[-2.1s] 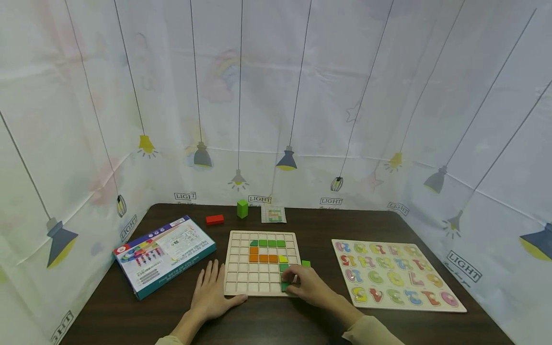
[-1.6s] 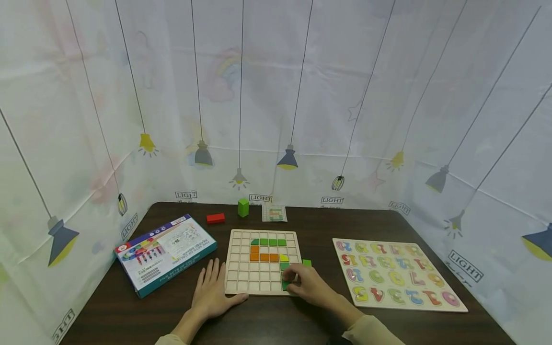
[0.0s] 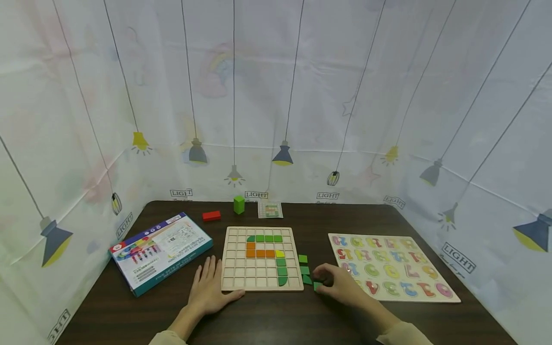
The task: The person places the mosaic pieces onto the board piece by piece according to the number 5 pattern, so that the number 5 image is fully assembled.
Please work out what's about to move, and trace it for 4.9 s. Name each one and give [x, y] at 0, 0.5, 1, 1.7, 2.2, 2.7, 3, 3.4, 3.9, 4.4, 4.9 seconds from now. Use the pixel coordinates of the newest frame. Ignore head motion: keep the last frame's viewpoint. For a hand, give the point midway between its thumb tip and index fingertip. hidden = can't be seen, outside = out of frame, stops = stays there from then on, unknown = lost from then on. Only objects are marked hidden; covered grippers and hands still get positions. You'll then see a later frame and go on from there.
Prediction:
dark green square mosaic tile: [317, 286] [317, 285] [318, 285] [301, 275] [285, 275] [275, 277] [273, 280] stops
right hand: [322, 277] [323, 279] [323, 278] [308, 269] [293, 269] [282, 271] [280, 273] [280, 274] [285, 268] [304, 261] [316, 261]

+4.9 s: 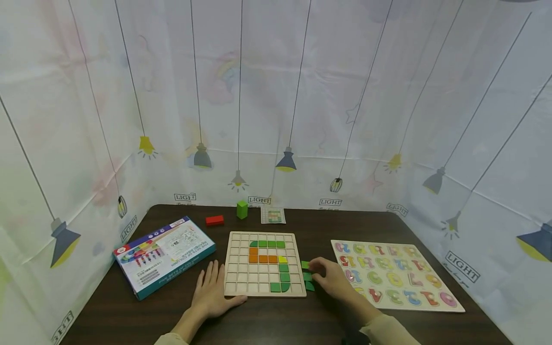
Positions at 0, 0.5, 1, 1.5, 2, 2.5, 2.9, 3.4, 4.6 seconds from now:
dark green square mosaic tile: [307, 277] [307, 276] [309, 275] [295, 271] [275, 277] [265, 283] stops
right hand: [319, 267] [317, 270] [318, 268] [305, 265] [286, 270] [275, 276] [275, 278] [275, 276] [315, 275]

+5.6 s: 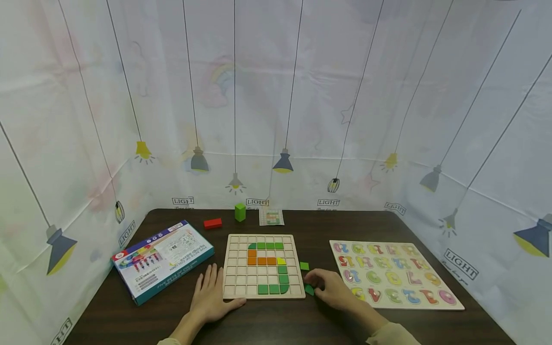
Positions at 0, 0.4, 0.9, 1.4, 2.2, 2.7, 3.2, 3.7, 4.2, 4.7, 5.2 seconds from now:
dark green quarter-circle mosaic tile: [309, 289] [310, 292] [309, 292] [310, 291] [295, 281] [271, 281] [253, 287] stops
right hand: [318, 280] [317, 286] [314, 286] [316, 285] [304, 275] [279, 275] [263, 280] [261, 281] [264, 277] [290, 263] [310, 256]

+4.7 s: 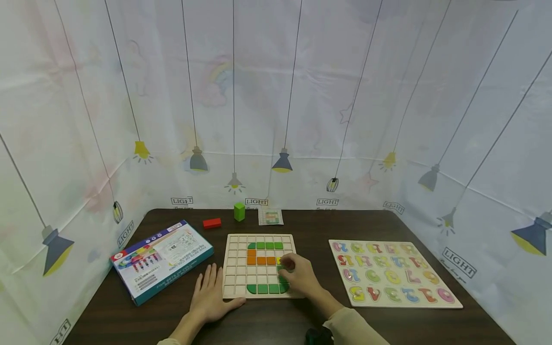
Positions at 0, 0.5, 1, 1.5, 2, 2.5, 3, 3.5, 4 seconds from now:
light green square mosaic tile: [304, 265] [304, 265] [304, 265] [300, 262] [276, 266] [256, 272] [251, 277] stops
right hand: [289, 263] [310, 256] [311, 258] [307, 255] [284, 259] [264, 265] [259, 270] [260, 270] [276, 259]

